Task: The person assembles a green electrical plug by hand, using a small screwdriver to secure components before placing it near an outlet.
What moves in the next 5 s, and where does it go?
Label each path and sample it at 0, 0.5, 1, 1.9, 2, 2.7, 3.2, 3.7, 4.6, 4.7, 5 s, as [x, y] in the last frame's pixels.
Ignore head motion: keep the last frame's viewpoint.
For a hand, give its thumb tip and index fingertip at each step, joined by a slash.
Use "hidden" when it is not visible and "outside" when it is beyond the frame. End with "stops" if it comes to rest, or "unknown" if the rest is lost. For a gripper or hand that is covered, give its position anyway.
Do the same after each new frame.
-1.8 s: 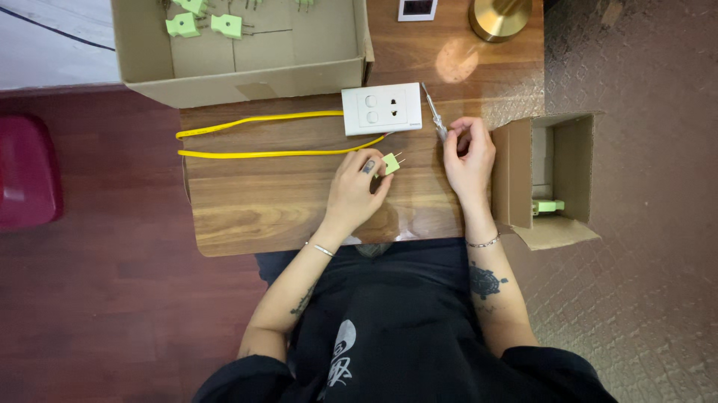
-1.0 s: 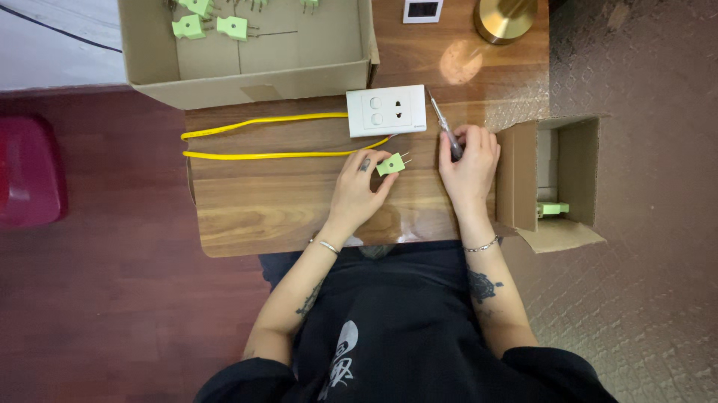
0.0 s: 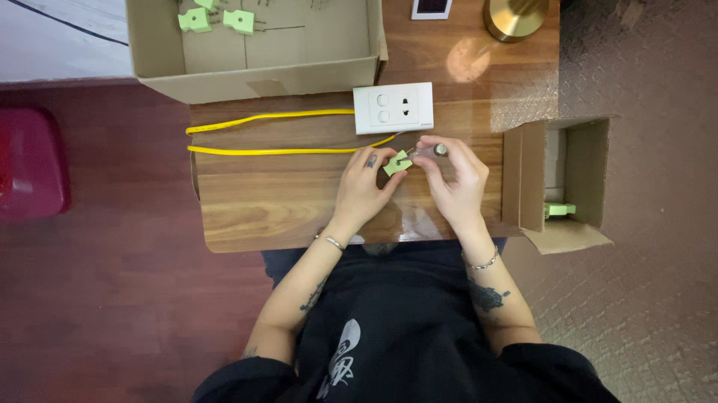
clear-handled screwdriver: [426, 152] [423, 152] [416, 154] [417, 160] [418, 159] [409, 158] [409, 160] [409, 166] [409, 160] [409, 158] [407, 164]
right hand: [412, 155]/[420, 141] [406, 152]/[422, 146] [398, 153]/[416, 146] [420, 156]/[405, 152] [421, 157]/[408, 149] [418, 161]/[396, 145] [414, 163]/[398, 155] [397, 175]/[406, 157] [410, 160]/[402, 152] [415, 158]/[399, 151] [395, 177]/[402, 153]

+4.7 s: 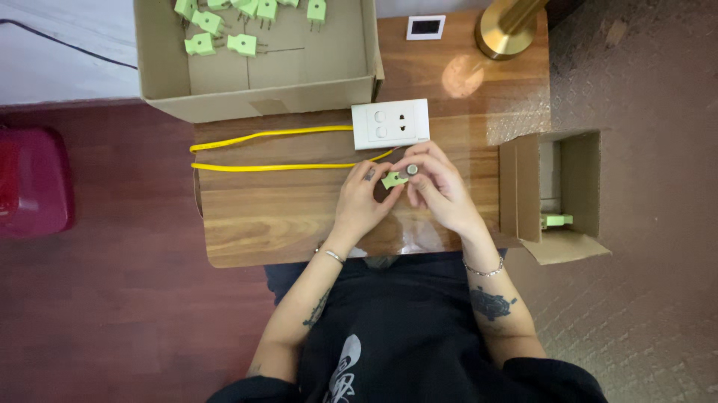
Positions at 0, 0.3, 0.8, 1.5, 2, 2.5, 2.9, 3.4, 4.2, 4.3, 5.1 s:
clear-handled screwdriver: [407, 172] [405, 177] [404, 172] [410, 175] [411, 179] [417, 173] [458, 179] [462, 136] [458, 127] stops
right hand: [413, 172]/[397, 166] [394, 190]/[400, 167] [416, 172]/[395, 164] [409, 177]/[398, 166] [397, 186]/[411, 172] [416, 179]/[418, 159] [455, 179]/[471, 178] [462, 155]/[471, 160] [460, 161]/[456, 154] [452, 165]/[445, 160] [437, 172]/[422, 165]

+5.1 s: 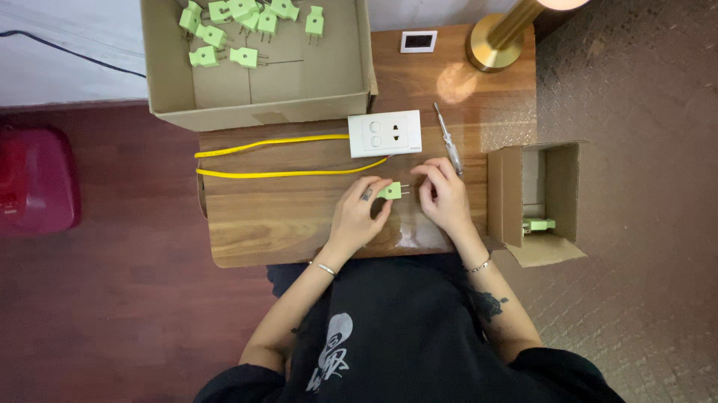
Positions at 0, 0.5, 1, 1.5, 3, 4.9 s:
green plug cover: hidden hidden [387, 196] [388, 197] [397, 178] [403, 168]
right hand: [426, 180]/[412, 173] [407, 191]/[403, 180] [391, 203]/[393, 187] [392, 207]/[394, 190] [409, 181]/[398, 173] [410, 177]/[403, 171]

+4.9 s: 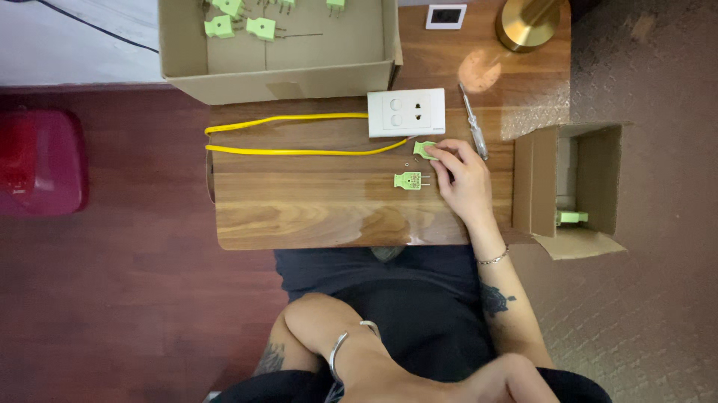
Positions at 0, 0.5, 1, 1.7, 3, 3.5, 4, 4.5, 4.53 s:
metal plug prong: [425, 177] [425, 177] [425, 177] [425, 175] [426, 165] stops
right hand: [433, 160]/[426, 152] [432, 161]/[425, 153] [434, 160]/[426, 151] [429, 170]/[428, 168] [434, 168]/[435, 169] [434, 168]/[434, 167] [425, 186]/[425, 178] stops

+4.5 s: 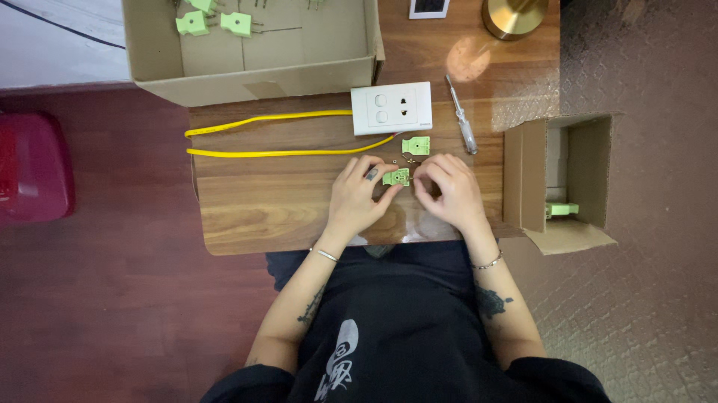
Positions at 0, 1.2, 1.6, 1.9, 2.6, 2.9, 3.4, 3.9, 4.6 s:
yellow cable: [258, 152] [258, 152] [258, 152] [258, 153] [254, 165] stops
metal plug prong: [413, 179] [413, 164] [413, 166] hidden hidden hidden hidden hidden hidden
left hand: [398, 187]/[396, 170] [400, 186]/[395, 170] [398, 185]/[390, 174] [375, 159]/[379, 158] [368, 170]/[367, 167] [372, 183]/[373, 183] [370, 179]/[380, 182] [368, 179]/[380, 182] [374, 179]/[376, 181]
right hand: [417, 179]/[418, 178] [423, 166]/[419, 154] [423, 168]/[420, 161] [406, 186]/[408, 168] stops

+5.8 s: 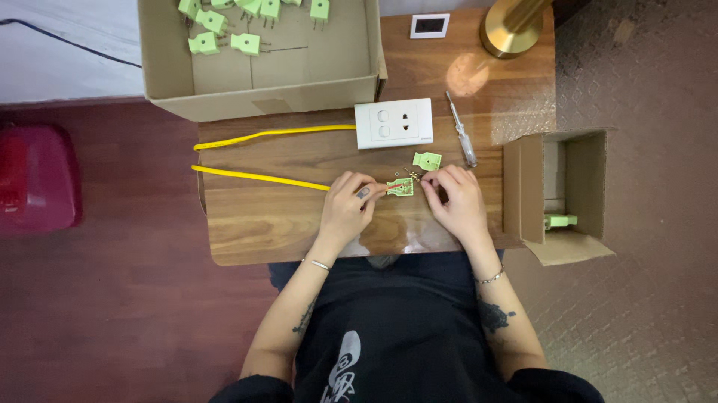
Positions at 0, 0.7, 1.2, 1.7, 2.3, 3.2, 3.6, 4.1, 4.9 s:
right hand: [424, 183]/[425, 182] [421, 186]/[424, 184] [423, 189]/[422, 186] [418, 189]/[419, 191] [419, 192]/[418, 196] [424, 179]/[419, 177] [425, 180]/[423, 179] [426, 179]/[425, 177] [421, 183]/[420, 182]

